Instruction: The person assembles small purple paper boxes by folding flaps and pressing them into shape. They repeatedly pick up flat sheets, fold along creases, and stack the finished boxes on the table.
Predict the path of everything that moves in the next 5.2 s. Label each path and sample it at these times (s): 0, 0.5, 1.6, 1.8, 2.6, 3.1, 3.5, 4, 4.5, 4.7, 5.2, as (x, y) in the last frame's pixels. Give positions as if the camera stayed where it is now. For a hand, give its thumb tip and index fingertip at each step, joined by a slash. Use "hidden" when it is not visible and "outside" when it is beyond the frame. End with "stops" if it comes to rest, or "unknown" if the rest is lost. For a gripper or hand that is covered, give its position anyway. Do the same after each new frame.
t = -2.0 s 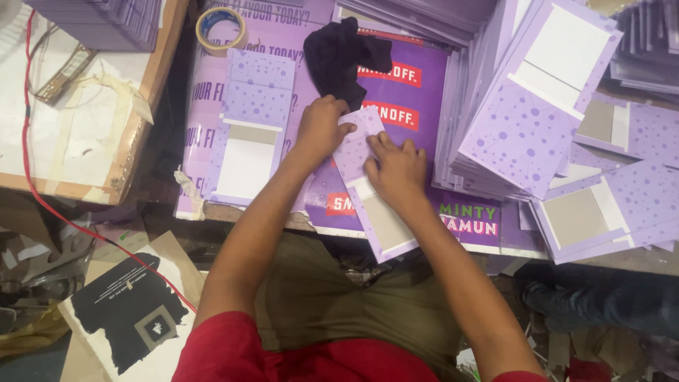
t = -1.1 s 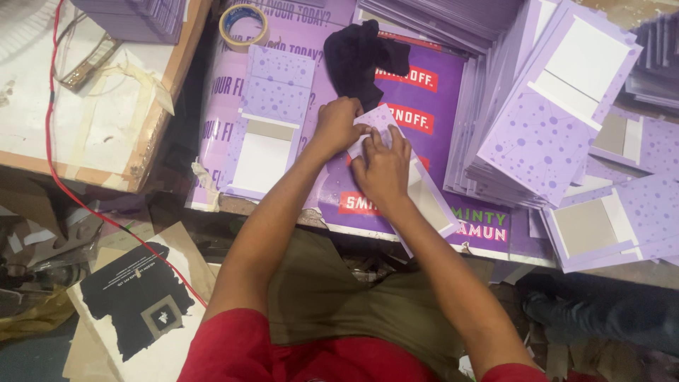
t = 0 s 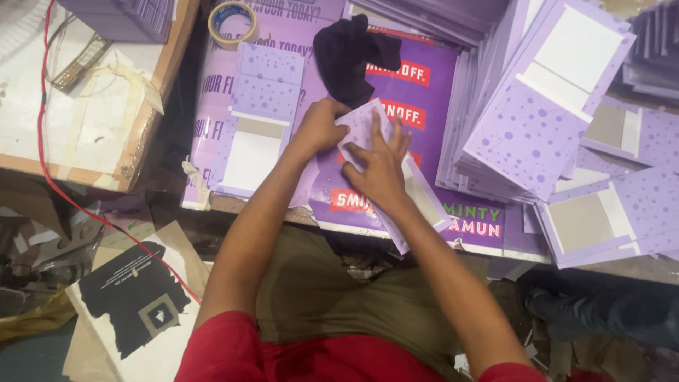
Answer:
black cloth: (349, 57) (349, 57) (349, 57) (349, 57) (369, 40) (397, 214) (387, 182) (393, 200) (391, 170) (393, 141) (407, 205)
purple dotted box sheet with grey panel: (390, 176) (401, 188) (411, 146) (347, 180) (390, 187) (379, 180) (384, 168) (384, 170) (384, 175) (391, 174) (386, 173)
left hand: (345, 131)/(351, 114) (358, 136)/(362, 126) (367, 185)/(364, 175) (382, 207)/(368, 194) (366, 60)/(364, 20) (435, 226)/(435, 181) (412, 154)/(414, 130) (392, 244)/(405, 209) (416, 200)/(407, 167) (412, 163)/(406, 139) (413, 228)/(417, 205)
right hand: (348, 170)/(347, 148) (372, 149)/(384, 132) (396, 206)/(422, 147) (343, 289)/(364, 207) (408, 241)/(418, 221) (407, 251)/(416, 221) (407, 231)/(409, 217) (408, 228)/(407, 220) (409, 229)/(406, 222) (408, 230)/(405, 221) (404, 238)/(405, 224)

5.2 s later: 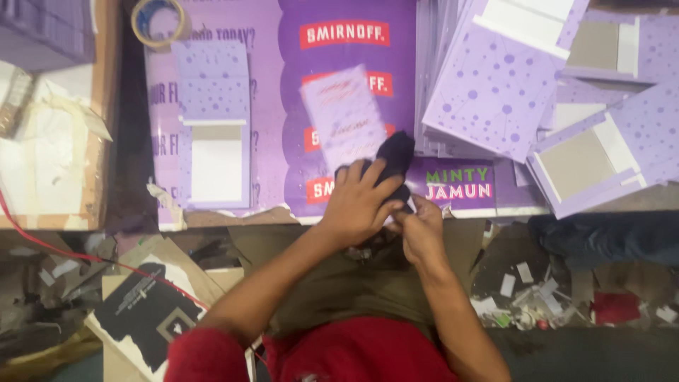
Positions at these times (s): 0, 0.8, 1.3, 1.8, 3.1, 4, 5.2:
black cloth: (382, 175) (323, 27) (323, 27) (323, 27) (323, 27) (343, 106) (231, 63)
purple dotted box sheet with grey panel: (355, 143) (335, 133) (218, 114) (222, 119) stops
purple dotted box sheet with white panel: (511, 51) (511, 51) (511, 51) (538, 35) (365, 153) (364, 143) (354, 160)
left hand: (394, 197)/(394, 171) (348, 140)/(314, 103) (201, 117)/(179, 99) (487, 71)/(441, 38) (301, 49)/(287, 23) (375, 121)/(371, 96) (211, 14)/(229, 29)
right hand: (392, 207)/(391, 192) (373, 213)/(367, 189) (350, 217)/(351, 199) (382, 187)/(391, 174) (390, 206)/(386, 192) (394, 203)/(387, 192) (359, 232)/(351, 210)

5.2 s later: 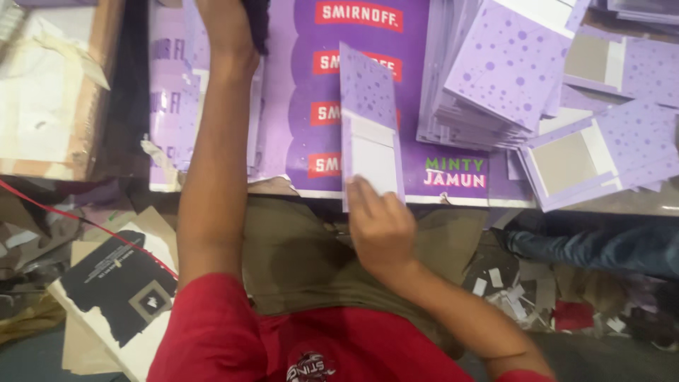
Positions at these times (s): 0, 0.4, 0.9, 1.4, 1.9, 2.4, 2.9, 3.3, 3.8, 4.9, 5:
black cloth: (255, 23) (372, 108) (374, 58) (324, 9) (334, 11) stops
purple dotted box sheet with white panel: (371, 127) (363, 140) (370, 136) (364, 141) (363, 139) (371, 150) (368, 160) (360, 147) (374, 172) (370, 150) (364, 150)
left hand: outside (400, 124)/(401, 97) (395, 79)/(393, 39) (362, 19)/outside (369, 128)/(381, 52) (347, 91)/(360, 59) (341, 105)/(348, 100) (337, 92)/(332, 72) (349, 155)/(352, 136) (334, 126)/(329, 125) (324, 133)/(322, 129)
right hand: (360, 209)/(356, 185) (337, 209)/(333, 185) (343, 212)/(333, 187) (331, 223)/(330, 201) (366, 153)/(383, 128) (366, 156)/(381, 131) (367, 157)/(380, 132) (366, 158)/(368, 140) (367, 166)/(372, 147) (377, 161)/(380, 145) (384, 155)/(388, 141)

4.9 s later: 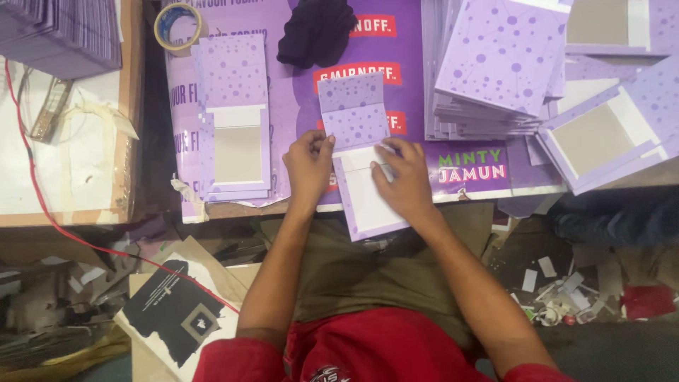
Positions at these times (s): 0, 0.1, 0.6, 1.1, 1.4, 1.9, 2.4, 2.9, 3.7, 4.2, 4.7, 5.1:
black cloth: (316, 32) (316, 32) (316, 32) (316, 32) (316, 32) (316, 32) (316, 32) (316, 32) (326, 21) (383, 120) (388, 165) (280, 154)
purple dotted box sheet with white panel: (363, 156) (357, 157) (220, 114) (226, 107) stops
purple dotted box sheet with white panel: (509, 30) (509, 30) (509, 30) (509, 30) outside (422, 66) (518, 29) (270, 93) (384, 135) (380, 133) (382, 140) (357, 132)
left hand: (329, 138)/(325, 138) (321, 146)/(319, 143) (185, 100)/(176, 97) (442, 102)/(478, 66) (448, 99)/(461, 77) (298, 139)/(312, 128) (445, 122)/(460, 105) (120, 147)/(104, 146) (341, 38)/(337, 12) (397, 141)/(405, 115) (400, 185)/(404, 165) (276, 162)/(283, 137)
right hand: (376, 164)/(377, 148) (382, 157)/(384, 143) (386, 155)/(384, 144) (385, 153)/(387, 142) (385, 153)/(387, 144) (405, 147)/(399, 137) (401, 153)/(398, 140) (399, 172)/(392, 146) (411, 179)/(403, 169) (404, 190)/(399, 179) (408, 195)/(409, 174) (398, 203)/(373, 170)

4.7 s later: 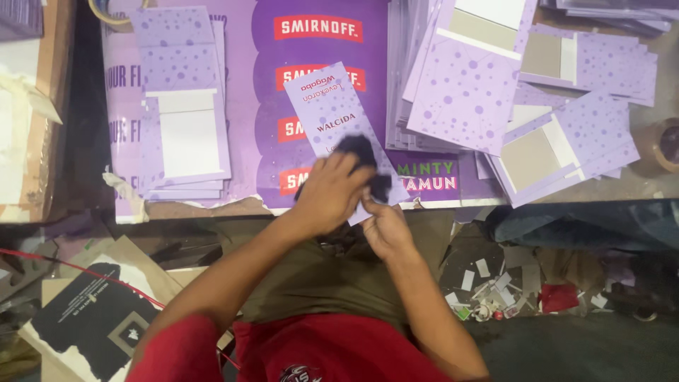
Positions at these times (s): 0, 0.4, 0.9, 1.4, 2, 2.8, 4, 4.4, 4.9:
black cloth: (350, 170) (244, 149) (307, 69) (276, 20) (266, 28) stops
purple dotted box sheet with white panel: (345, 143) (321, 134) (322, 151) (319, 147) (320, 161) (320, 157) (328, 158) (328, 148) (326, 146)
left hand: (360, 190)/(365, 171) (235, 159)/(244, 133) (330, 63)/(324, 44) (297, 23)/outside (311, 122)/(286, 78) (310, 127)/(300, 84) (316, 134)/(346, 94) (306, 130)/(329, 84) (293, 123)/(249, 81)
right hand: (366, 199)/(369, 179) (357, 207)/(335, 174) (348, 215)/(326, 181) (351, 218)/(325, 182) (310, 189)/(314, 155) (330, 174)/(327, 144) (342, 158)/(347, 131) (342, 155)/(348, 132) (348, 154)/(349, 135)

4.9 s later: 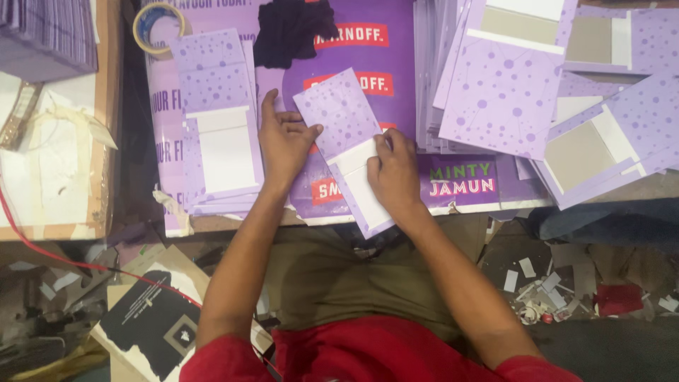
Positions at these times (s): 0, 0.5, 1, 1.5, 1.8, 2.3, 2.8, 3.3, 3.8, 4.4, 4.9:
purple dotted box sheet with white panel: (355, 151) (367, 164) (362, 154) (363, 152) (358, 142) (366, 155) (353, 149) (359, 154) (364, 160) (358, 157) (366, 159)
left hand: (321, 129)/(279, 91) (344, 155)/(341, 141) (341, 143)/(334, 132) (340, 136)/(335, 124) (331, 132)/(322, 114) (348, 148)/(332, 123) (326, 128)/(295, 107) (323, 119)/(310, 97) (326, 118)/(330, 115) (321, 118)/(296, 82) (332, 115)/(335, 106)
right hand: (377, 157)/(377, 138) (377, 155)/(376, 133) (367, 165)/(362, 143) (363, 162)/(354, 148) (366, 162)/(355, 146) (358, 163)/(348, 154) (362, 170)/(342, 156) (359, 174)/(338, 161) (357, 174)/(331, 160) (357, 164)/(338, 147) (361, 135)/(356, 108)

